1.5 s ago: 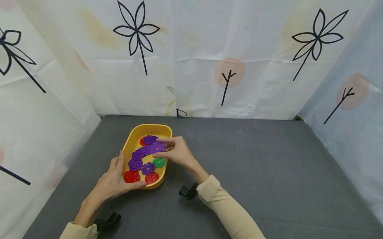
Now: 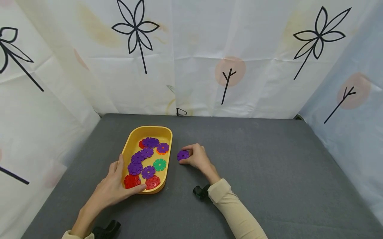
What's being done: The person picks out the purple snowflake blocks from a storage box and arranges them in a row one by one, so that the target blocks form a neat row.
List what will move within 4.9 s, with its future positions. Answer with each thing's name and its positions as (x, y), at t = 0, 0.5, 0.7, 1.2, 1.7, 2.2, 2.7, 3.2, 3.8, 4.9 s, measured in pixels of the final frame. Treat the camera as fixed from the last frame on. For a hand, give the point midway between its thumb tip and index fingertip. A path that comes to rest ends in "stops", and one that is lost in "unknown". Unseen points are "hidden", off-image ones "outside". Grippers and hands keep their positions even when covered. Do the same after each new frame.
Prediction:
purple snowflake block: (148, 172) (148, 172) (148, 172) (148, 172) (148, 172) (147, 172) (145, 172) (144, 173) (142, 174) (139, 166)
right hand: (179, 156) (178, 155) (174, 151) (146, 155) (134, 165) (141, 171) (140, 175) (139, 178) (137, 178) (133, 169)

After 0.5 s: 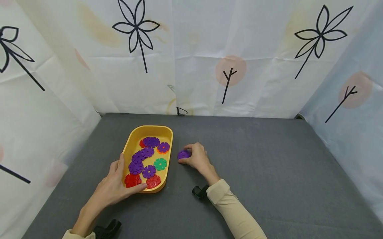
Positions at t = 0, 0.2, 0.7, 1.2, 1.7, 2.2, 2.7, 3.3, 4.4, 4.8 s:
purple snowflake block: (149, 171) (149, 171) (149, 171) (149, 171) (147, 172) (146, 172) (144, 173) (143, 173) (140, 166) (147, 158)
right hand: (179, 155) (174, 150) (147, 154) (135, 165) (142, 170) (141, 174) (139, 177) (138, 178) (134, 168) (141, 160)

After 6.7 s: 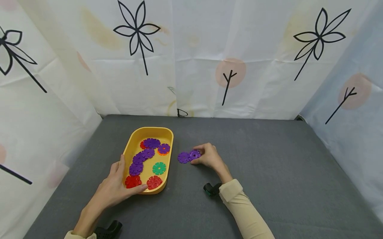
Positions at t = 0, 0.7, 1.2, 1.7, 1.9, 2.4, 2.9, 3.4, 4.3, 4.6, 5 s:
right hand: (191, 156) (193, 157) (184, 148) (148, 150) (135, 157) (129, 169) (133, 172) (133, 172) (130, 176) stops

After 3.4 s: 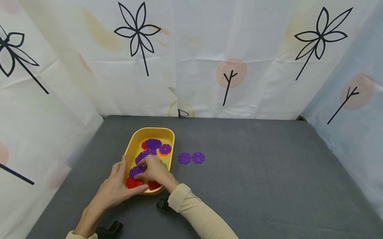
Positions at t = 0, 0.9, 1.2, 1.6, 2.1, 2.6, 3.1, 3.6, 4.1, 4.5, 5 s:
purple snowflake block: (138, 171) (138, 173) (136, 173) (136, 172) (135, 172) (134, 170) (148, 151) (175, 147) (200, 148) (210, 153) (211, 156)
right hand: (134, 173) (131, 176) (131, 177) (131, 176) (130, 175) (128, 171) (145, 152) (173, 148) (198, 149) (208, 154) (210, 157)

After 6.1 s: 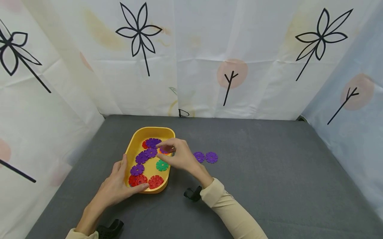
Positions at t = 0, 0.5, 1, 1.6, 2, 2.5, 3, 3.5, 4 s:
purple snowflake block: (137, 170) (137, 170) (138, 170) (144, 169) (145, 170) (144, 170) (143, 170) (142, 169) (140, 164)
right hand: (155, 153) (137, 165) (133, 173) (140, 175) (140, 173) (138, 172) (138, 173) (137, 170) (135, 165)

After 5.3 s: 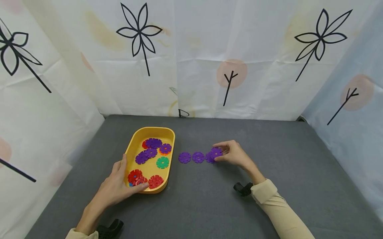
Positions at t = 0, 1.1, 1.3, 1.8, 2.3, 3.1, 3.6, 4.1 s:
purple snowflake block: (217, 153) (224, 156) stops
purple snowflake block: (151, 153) (151, 153) (151, 153) (151, 153) (151, 153) (146, 158) stops
right hand: (213, 154) (221, 157) (218, 154) (180, 144) (144, 151) (141, 162) (142, 164) (144, 164)

